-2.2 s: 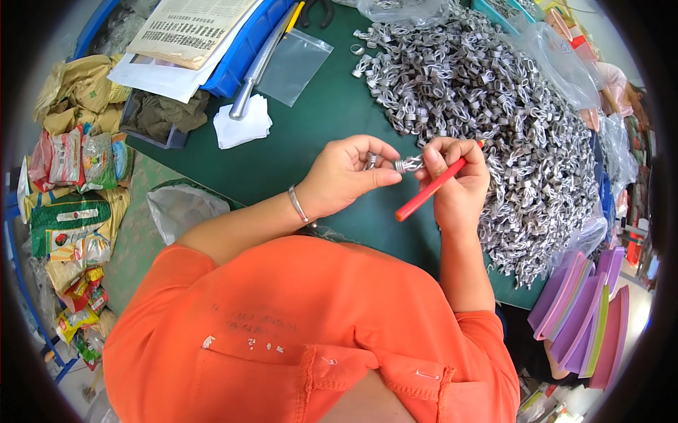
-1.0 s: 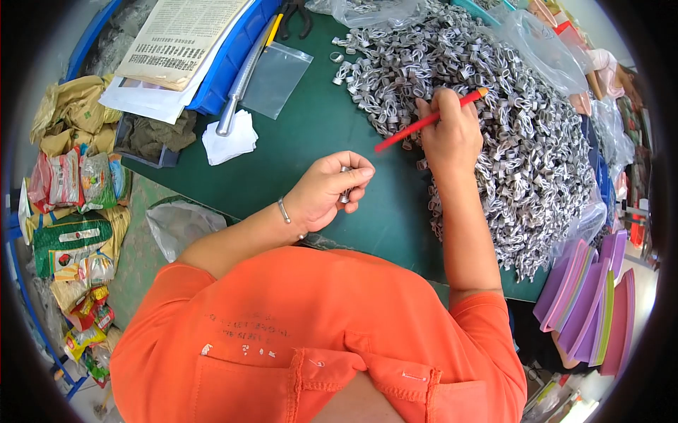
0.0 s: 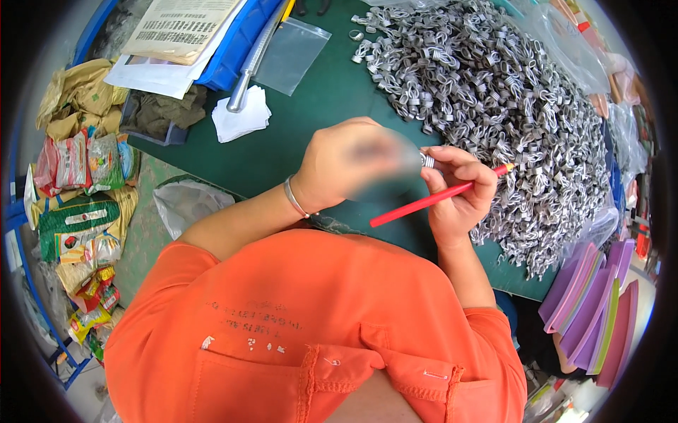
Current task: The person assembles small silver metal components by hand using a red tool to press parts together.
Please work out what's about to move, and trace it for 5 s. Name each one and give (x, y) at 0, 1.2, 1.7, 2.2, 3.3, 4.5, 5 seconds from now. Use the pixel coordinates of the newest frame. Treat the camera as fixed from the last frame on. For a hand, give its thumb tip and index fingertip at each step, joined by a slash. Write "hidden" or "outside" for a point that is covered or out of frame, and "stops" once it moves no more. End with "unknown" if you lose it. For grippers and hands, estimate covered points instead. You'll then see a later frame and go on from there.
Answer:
red pencil: (441, 196) (427, 187) (447, 203) (431, 211) (454, 175) (433, 187) (426, 198)
bunch of silver metal pieces: hidden (369, 147) (371, 158) (366, 174) hidden hidden hidden
silver knot-shaped metal piece: hidden (405, 155) (420, 161) (385, 171) hidden hidden hidden
silver knot-shaped metal piece: hidden hidden hidden hidden (419, 147) (406, 158) (399, 159)
left hand: (392, 164)/(399, 146) (398, 159)/(403, 147) (395, 170)/(403, 160) (383, 145)/(398, 151) (279, 207)/(287, 200) (386, 171)/(396, 153) (381, 155)/(396, 146)
right hand: (421, 171)/(456, 170) (417, 163)/(434, 163) (432, 168)/(460, 173) (401, 181)/(431, 193) (444, 143)/(466, 141) (421, 161)/(454, 162) (398, 175)/(433, 181)

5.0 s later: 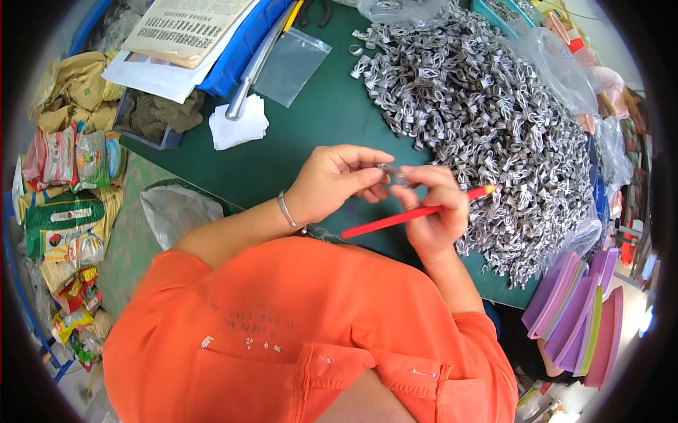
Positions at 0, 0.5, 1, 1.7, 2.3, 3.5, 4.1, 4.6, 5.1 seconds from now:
red pencil: (418, 213) (446, 120) (430, 206) (414, 223) (431, 175) (414, 168) (426, 212) (423, 226) (388, 169)
silver knot-shaped metal piece: (393, 174) (352, 147) (364, 160) (352, 190) (351, 157) hidden hidden hidden hidden
silver knot-shaped metal piece: hidden hidden (398, 166) (382, 184) hidden hidden hidden hidden hidden
silver knot-shaped metal piece: hidden hidden hidden hidden hidden (396, 144) (395, 174) (392, 179) (330, 155)
left hand: (376, 170)/(390, 162) (368, 150)/(366, 146) (393, 171)/(393, 156) (378, 161)/(394, 165) (376, 159)/(377, 151) (220, 187)/(234, 194) (263, 234)/(262, 220) (372, 168)/(384, 167) (335, 133)/(354, 136)
right hand: (392, 190)/(426, 197) (443, 105)/(456, 110) (411, 168)/(429, 174) (386, 203)/(424, 204) (427, 139)/(441, 148) (417, 158)/(425, 159) (408, 180)/(425, 182) (398, 197)/(425, 208) (383, 152)/(389, 141)

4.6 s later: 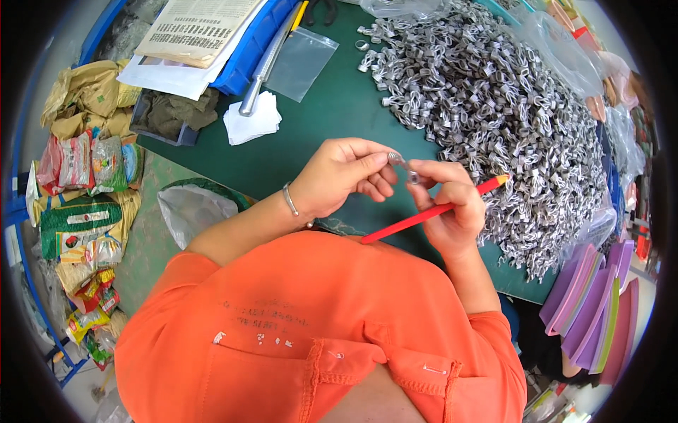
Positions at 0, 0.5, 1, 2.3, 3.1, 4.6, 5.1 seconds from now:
red pencil: (434, 211) (399, 159) (419, 173) (436, 201) (438, 204) (438, 204) (420, 183)
silver knot-shaped metal piece: (403, 166) (341, 146) (345, 167) hidden hidden hidden hidden
silver knot-shaped metal piece: hidden hidden hidden (411, 170) (363, 172) hidden hidden
bunch of silver metal pieces: hidden hidden hidden hidden hidden (366, 165) (349, 163)
left hand: (383, 157)/(394, 156) (346, 124)/(364, 127) (368, 137)/(363, 140) (389, 168)/(390, 174) (387, 184)/(385, 172) (399, 181)/(401, 163) (361, 138)/(369, 135)
right hand: (409, 184)/(436, 193) (394, 142)/(399, 131) (411, 166)/(425, 159) (423, 175)/(448, 170) (429, 174)/(447, 172) (424, 174)/(441, 173) (414, 174)/(432, 174)

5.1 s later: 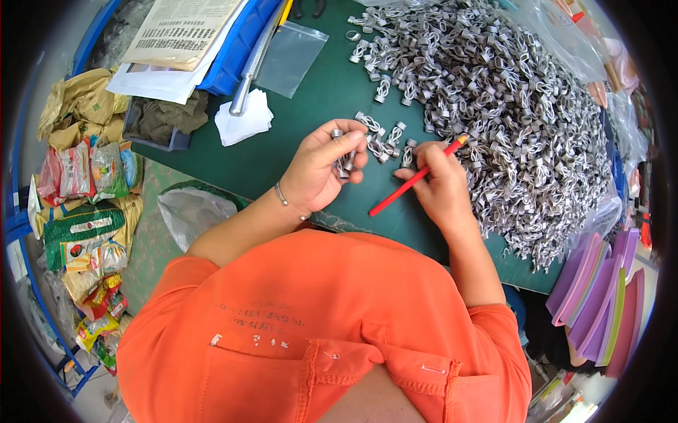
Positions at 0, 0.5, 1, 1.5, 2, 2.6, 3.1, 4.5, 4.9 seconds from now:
red pencil: (418, 176) (428, 202) (430, 181) (406, 135) (427, 178) (417, 207) (427, 205) (406, 176) (404, 182)
bunch of silver metal pieces: (343, 159) (369, 163) (326, 172) hidden hidden hidden hidden hidden hidden
silver knot-shaped metal piece: (408, 154) (405, 169) hidden hidden hidden hidden hidden hidden hidden
silver knot-shaped metal piece: hidden hidden hidden hidden (399, 156) (396, 176) (403, 173) (321, 166) hidden
left hand: (354, 132)/(363, 128) (396, 177)/(399, 158) (323, 144)/(343, 138) (214, 225)/(212, 217) (330, 195)/(338, 180) (385, 186)/(386, 164) (382, 173)/(388, 157) (328, 128)/(344, 125) (351, 162)/(353, 146)
right hand: (412, 166)/(431, 165) (413, 172)/(431, 174) (420, 149)/(437, 153) (400, 130)/(415, 123) (407, 159)/(433, 163) (404, 182)/(425, 181) (408, 189)/(444, 185) (388, 165)/(412, 163) (388, 152)/(407, 154)

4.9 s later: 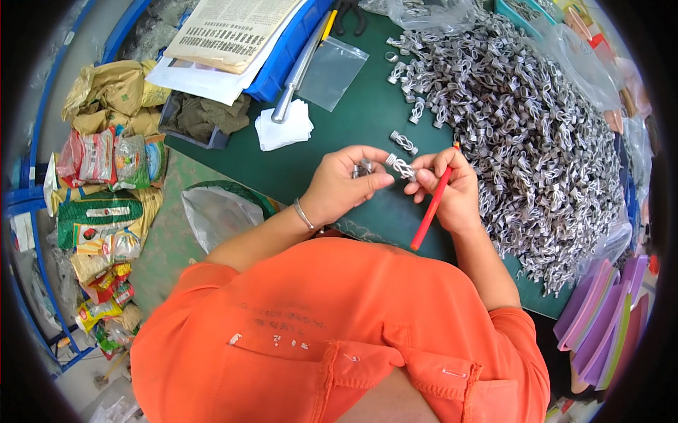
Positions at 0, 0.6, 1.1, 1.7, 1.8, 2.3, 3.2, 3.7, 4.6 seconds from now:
red pencil: (434, 201) (440, 220) (432, 188) (447, 204) (448, 205) (442, 202) (420, 136) (437, 191) (436, 155)
silver knot-shaped metal piece: (400, 166) (389, 173) hidden hidden hidden hidden hidden hidden hidden
silver knot-shaped metal piece: (404, 143) (404, 143) (398, 158) (415, 170) (416, 172) (413, 169) hidden hidden hidden
bunch of silver metal pieces: (362, 169) (367, 191) (365, 157) (375, 166) (375, 168) (376, 167) (353, 159) (373, 151) (315, 207)
left hand: (388, 178)/(390, 163) (377, 155)/(395, 152) (386, 160)/(388, 148) (401, 176)/(405, 161) (400, 174)/(404, 161) (401, 174)/(406, 159) (366, 138)/(365, 137) (395, 146)/(400, 146) (314, 180)/(328, 183)
right hand: (422, 172)/(439, 175) (424, 186)/(451, 193) (415, 164)/(437, 169) (433, 179)/(456, 177) (434, 179)/(457, 177) (428, 181)/(451, 182) (418, 124)/(433, 121) (421, 165)/(431, 172) (421, 140)/(434, 139)

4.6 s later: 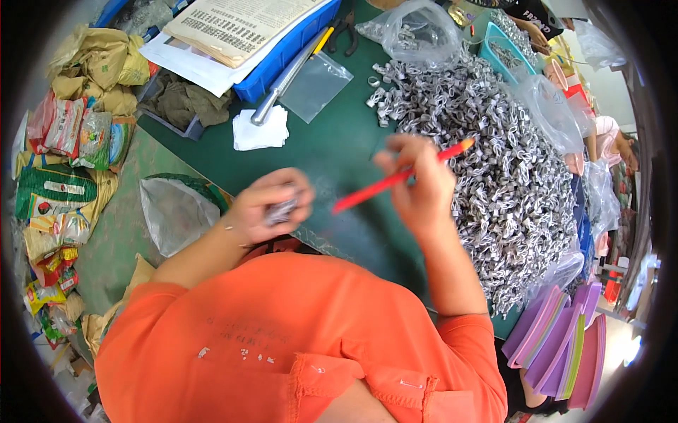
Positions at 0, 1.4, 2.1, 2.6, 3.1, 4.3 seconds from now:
red pencil: (403, 177) (417, 216) (435, 127) (416, 211) (409, 230) (411, 223)
silver knot-shaped metal piece: hidden (394, 187) (331, 170) (358, 166) (352, 193) (348, 169)
silver knot-shaped metal piece: hidden hidden hidden (393, 177) (375, 187) (357, 169)
silver knot-shaped metal piece: hidden hidden hidden (376, 138) (376, 138) (391, 187)
left hand: (283, 185)/(295, 191) (373, 189)/(383, 175) (350, 173)/(349, 174) (381, 178)/(384, 169) (367, 165)/(380, 169) (332, 125)/(376, 136)
right hand: (390, 161)/(403, 162) (401, 199)/(420, 200) (432, 117)/(442, 120) (413, 179)/(427, 187) (379, 210)/(415, 214) (406, 198)/(420, 208)

